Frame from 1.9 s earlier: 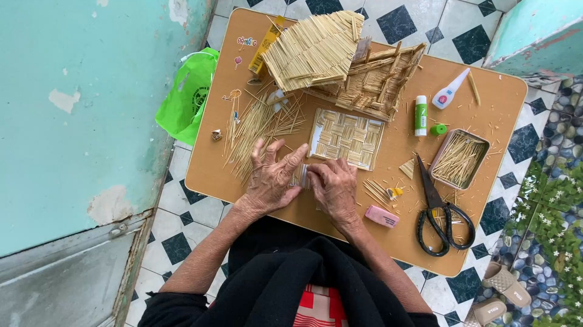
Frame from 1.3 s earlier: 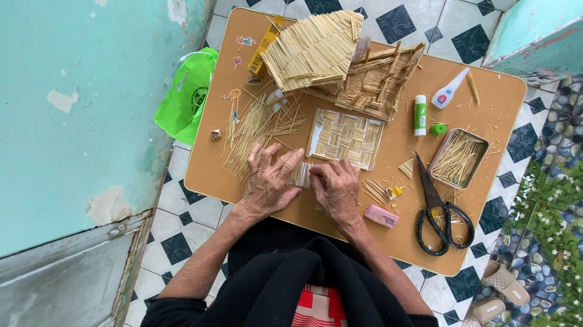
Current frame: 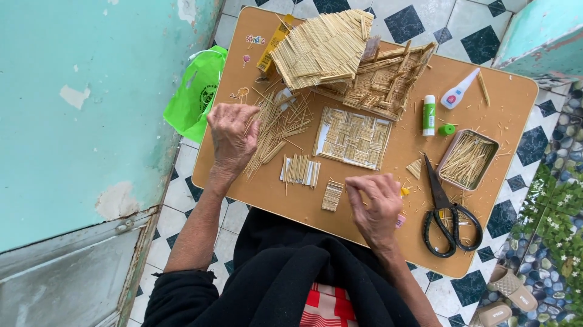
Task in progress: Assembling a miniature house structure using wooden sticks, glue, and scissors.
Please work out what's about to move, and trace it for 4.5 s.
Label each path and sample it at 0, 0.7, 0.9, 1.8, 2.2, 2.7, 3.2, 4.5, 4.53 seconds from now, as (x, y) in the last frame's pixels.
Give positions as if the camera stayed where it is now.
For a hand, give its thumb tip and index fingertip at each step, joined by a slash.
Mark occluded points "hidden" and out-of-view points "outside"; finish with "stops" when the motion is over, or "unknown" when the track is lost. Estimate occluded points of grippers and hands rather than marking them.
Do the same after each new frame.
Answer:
left hand: (259, 121)/(258, 112) (265, 129)/(258, 124) (261, 127)/(258, 125) (260, 127)/(256, 129) (260, 127)/(254, 123) (263, 129)/(261, 130) (338, 183)/(343, 182) (398, 198)/(399, 196) (397, 198)/(398, 196)
right hand: (348, 185)/(346, 182) (510, 229)/(513, 226) (505, 227)/(508, 224) (403, 192)/(407, 193) (375, 192)/(383, 185) (383, 189)/(386, 191) (388, 188)/(387, 191) (388, 194)/(389, 189) (389, 194)/(390, 190)

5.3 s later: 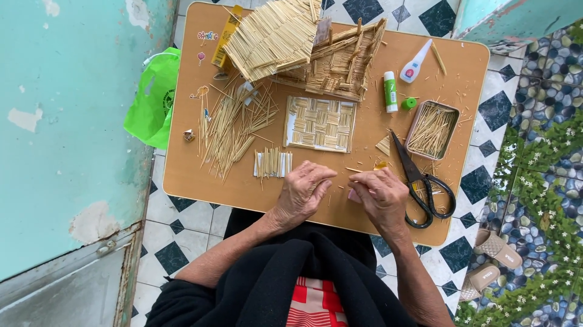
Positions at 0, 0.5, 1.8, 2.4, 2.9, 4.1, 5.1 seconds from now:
small bundle of wooden sticks: (343, 174) (344, 177) (350, 172) (322, 153) stops
left hand: (332, 179)/(337, 175) (346, 183)/(350, 181) (351, 176)/(355, 173) (323, 157)/(328, 157) (318, 160)/(321, 159) (321, 154)/(326, 158) (319, 159)/(323, 165)
right hand: (350, 181)/(349, 179) (345, 179)/(347, 172) (350, 172)/(351, 170) (364, 169)/(366, 174) (372, 165)/(373, 170) (355, 169)/(359, 172) (358, 168)/(362, 170)

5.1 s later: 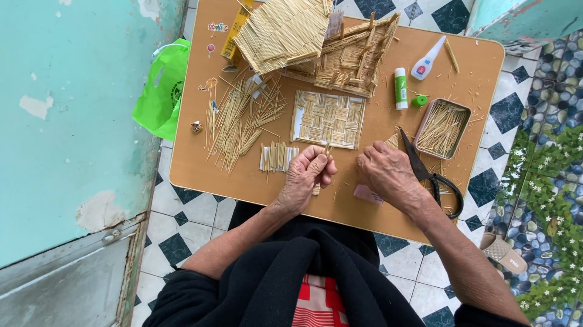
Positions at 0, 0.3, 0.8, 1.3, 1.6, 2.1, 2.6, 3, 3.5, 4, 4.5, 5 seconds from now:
small bundle of wooden sticks: (327, 151) (325, 151) (340, 151) (337, 150) (336, 152) (301, 143) (344, 165) (360, 168) (359, 164) (352, 164) (361, 173) (352, 165)
left hand: (326, 154)/(330, 160) (324, 154)/(328, 159) (338, 154)/(344, 159) (343, 154)/(345, 159) (346, 157)/(349, 155) (305, 145)/(310, 146) (346, 165)/(351, 163) (362, 169)/(366, 165) (360, 165)/(366, 160) (348, 163)/(357, 159) (368, 179)/(371, 175) (350, 169)/(364, 155)
right hand: (365, 165)/(369, 167) (363, 167)/(369, 166) (346, 149)/(351, 154) (339, 152)/(339, 142) (340, 152)/(340, 145) (341, 181)/(330, 178) (340, 174)/(342, 154) (358, 173)/(362, 162) (365, 165)/(366, 164) (362, 165)/(363, 165) (364, 170)/(363, 169) (367, 169)/(367, 168)

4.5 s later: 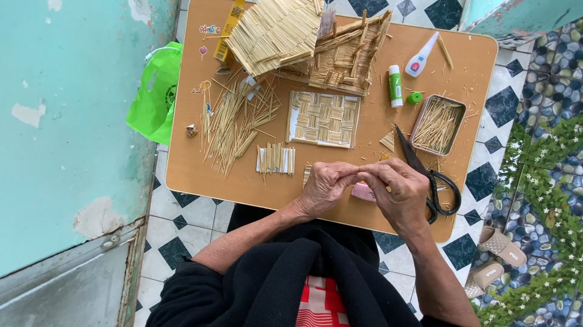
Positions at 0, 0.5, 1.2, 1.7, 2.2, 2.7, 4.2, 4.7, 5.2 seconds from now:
large pentagonal stick panel: (274, 33) (274, 33) (274, 33) (273, 31) (274, 30) (272, 31) (215, 8) (207, 26) (217, 36)
small bundle of wooden sticks: (357, 171) (348, 163) (287, 124) (230, 60) (227, 53) (225, 54) (145, 1) (139, 23) (148, 36)
left hand: (365, 177)/(368, 173) (346, 168)/(360, 153) (284, 130)/(291, 136) (235, 65)/(240, 66) (233, 61)/(236, 62) (231, 63)/(237, 64) (155, 16)/(160, 21) (150, 38)/(153, 39) (160, 48)/(163, 50)
right hand: (360, 168)/(359, 167) (363, 167)/(363, 166) (350, 117)/(347, 108) unknown

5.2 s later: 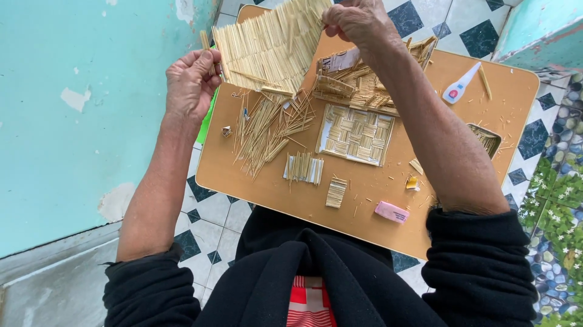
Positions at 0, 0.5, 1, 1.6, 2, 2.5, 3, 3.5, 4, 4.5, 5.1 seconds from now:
large pentagonal stick panel: (269, 47) (277, 74) (274, 113) stops
small bundle of wooden sticks: (205, 41) (215, 63) (217, 96) (216, 90) (219, 86) (337, 159) (384, 179) (385, 187) (395, 189) (393, 188) (386, 173)
left hand: (214, 53)/(216, 55) (222, 74)/(223, 75) (223, 103)/(226, 105) (223, 96)/(225, 97) (224, 92)/(228, 94) (345, 165)/(349, 160) (386, 180)/(390, 177) (380, 188)/(391, 183) (395, 192)/(400, 188) (394, 194)/(398, 194) (387, 179)/(391, 179)
right hand: (328, 17)/(327, 13) (334, 58)/(333, 37) (319, 109)/(317, 89) (317, 126)/(321, 106) (331, 129)/(330, 113) (340, 163)/(340, 156) (388, 176)/(387, 177) (393, 190)/(390, 190) (397, 186)/(396, 185) (393, 185)/(395, 187) (460, 209)/(460, 205)

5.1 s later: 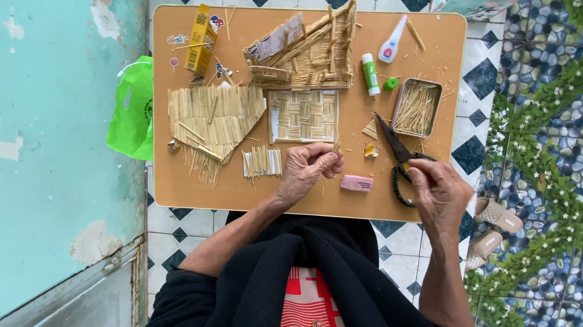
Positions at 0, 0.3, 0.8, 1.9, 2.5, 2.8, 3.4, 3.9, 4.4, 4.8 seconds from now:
black scissors: (405, 161) (409, 163) (409, 160) (404, 190) (420, 183) (425, 184) (408, 179) (413, 166) (428, 161) (435, 164)
small bundle of wooden sticks: (335, 149) (340, 147) (337, 149) (363, 154) (364, 151) (368, 151) (379, 155) (388, 144) (404, 137) (409, 143)
left hand: (337, 155)/(342, 153) (342, 152)/(345, 150) (339, 154)/(343, 153) (362, 163)/(367, 159) (364, 157)/(369, 155) (366, 157)/(372, 157) (379, 161)/(383, 160) (384, 151)/(389, 152) (398, 145)/(402, 149) (412, 147)/(419, 150)
right hand: (413, 166)/(413, 162) (413, 184)/(427, 170) (417, 189)/(426, 165) (392, 223)/(414, 192) (402, 214)/(444, 177) (407, 218)/(422, 166) (392, 218)/(402, 160) (400, 203)/(403, 152) (409, 180)/(411, 147) (419, 180)/(418, 153)

